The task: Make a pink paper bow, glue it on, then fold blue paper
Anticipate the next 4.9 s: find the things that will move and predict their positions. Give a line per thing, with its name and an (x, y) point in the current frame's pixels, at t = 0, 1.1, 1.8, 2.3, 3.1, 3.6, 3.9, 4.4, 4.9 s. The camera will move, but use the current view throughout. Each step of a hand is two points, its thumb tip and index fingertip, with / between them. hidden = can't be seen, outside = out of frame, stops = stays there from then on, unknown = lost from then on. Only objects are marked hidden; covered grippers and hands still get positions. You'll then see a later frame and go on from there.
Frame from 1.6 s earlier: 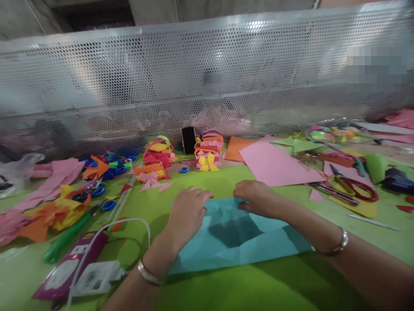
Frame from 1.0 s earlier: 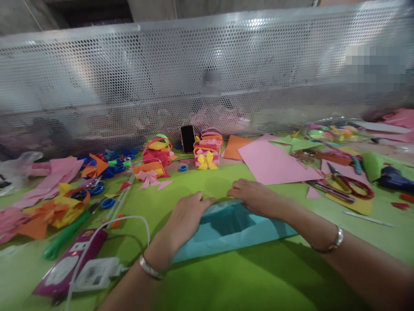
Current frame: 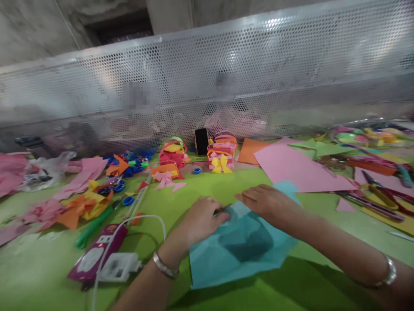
light blue paper sheet: (245, 238) (252, 219) (213, 186) (232, 202) (246, 221) (247, 229) (249, 230) (251, 230) (258, 235)
left hand: (228, 216)/(228, 214) (203, 195)/(204, 201) (210, 185)/(210, 181) (230, 197)/(229, 193) (226, 197)/(228, 195) (222, 190)/(225, 184) (226, 193)/(230, 190) (234, 197)/(230, 187) (237, 203)/(232, 192)
right hand: (250, 202)/(238, 199) (276, 199)/(285, 205) (239, 198)/(249, 206) (241, 193)/(237, 177) (260, 200)/(253, 196) (247, 200)/(251, 199) (248, 200)/(250, 201) (250, 202)/(245, 194) (250, 211)/(244, 204)

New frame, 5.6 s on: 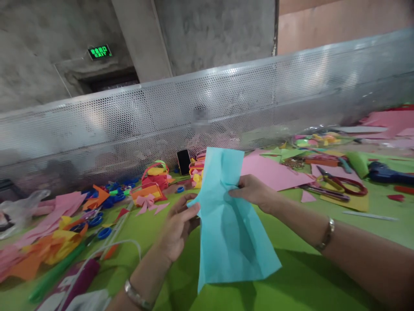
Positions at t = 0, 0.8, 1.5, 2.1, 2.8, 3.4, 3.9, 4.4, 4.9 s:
light blue paper sheet: (231, 221) (228, 233) (223, 238) (221, 233) (229, 242) (237, 230) (239, 228) (236, 229) (241, 234)
left hand: (203, 204)/(199, 198) (210, 210)/(203, 200) (205, 214)/(193, 205) (199, 200)/(198, 203) (208, 202)/(209, 209) (211, 215)/(203, 207) (203, 207)/(204, 207) (198, 203)/(195, 203) (209, 211)/(213, 211)
right hand: (229, 196)/(224, 194) (228, 204)/(223, 204) (222, 208)/(225, 211) (226, 205)/(228, 208) (225, 206)/(219, 197) (220, 197)/(219, 186) (222, 195)/(221, 187) (218, 205)/(214, 188) (218, 196)/(220, 195)

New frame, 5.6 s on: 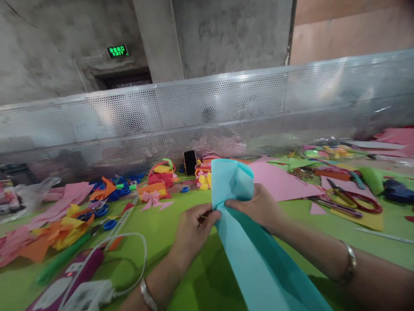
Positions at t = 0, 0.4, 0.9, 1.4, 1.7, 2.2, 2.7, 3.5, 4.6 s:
light blue paper sheet: (251, 239) (251, 236) (252, 235) (239, 225) (242, 233) (246, 231) (248, 231) (251, 227) (240, 225)
left hand: (220, 213)/(218, 224) (215, 211)/(215, 221) (220, 211)/(217, 223) (210, 208)/(217, 212) (213, 208)/(223, 207) (217, 212)/(225, 213) (217, 213)/(220, 212) (219, 212)/(221, 213) (212, 203)/(209, 204)
right hand: (226, 201)/(229, 200) (225, 200)/(229, 178) (226, 199)/(225, 203) (230, 205)/(234, 211) (222, 211)/(221, 214) (218, 205)/(222, 213) (223, 201)/(227, 206) (223, 205)/(227, 209) (239, 196)/(239, 198)

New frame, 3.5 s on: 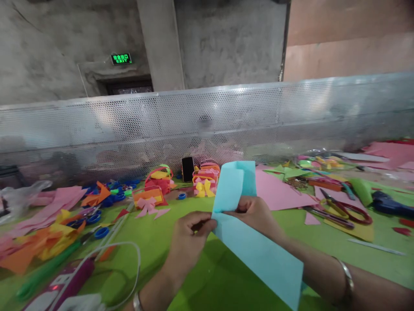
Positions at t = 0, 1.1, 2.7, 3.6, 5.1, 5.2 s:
light blue paper sheet: (249, 237) (238, 234) (230, 256) (228, 262) (240, 265) (241, 266)
left hand: (217, 221)/(219, 222) (211, 212)/(207, 212) unknown
right hand: (221, 213)/(225, 218) (237, 205)/(237, 207) (239, 232)/(237, 230) (241, 233)/(229, 232) (239, 244)/(249, 237) (240, 244)/(249, 238)

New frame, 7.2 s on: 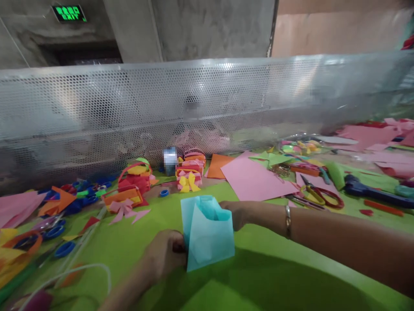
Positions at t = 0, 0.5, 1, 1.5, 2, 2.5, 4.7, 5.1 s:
light blue paper sheet: (207, 232) (214, 236) (216, 246) (221, 256) (226, 259) (228, 257) (231, 286) (232, 278)

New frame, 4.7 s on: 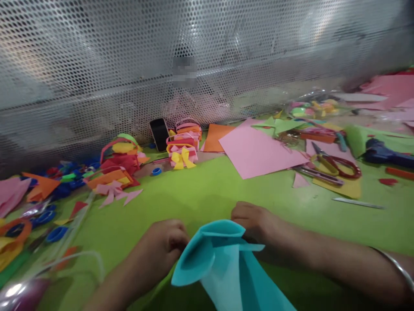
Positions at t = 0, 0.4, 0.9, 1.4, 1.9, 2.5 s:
light blue paper sheet: (226, 268) (227, 259) (220, 254) (217, 248) (229, 259) (227, 259)
left hand: (187, 250)/(190, 264) (175, 260)/(188, 262) (190, 240)/(199, 235) (191, 238)/(191, 246) (195, 244)/(209, 247) (195, 234)/(203, 238)
right hand: (236, 239)/(242, 249) (234, 237)/(223, 238) (233, 228)/(221, 231) (232, 236)/(226, 226) (248, 228)/(242, 236) (245, 229)/(248, 233)

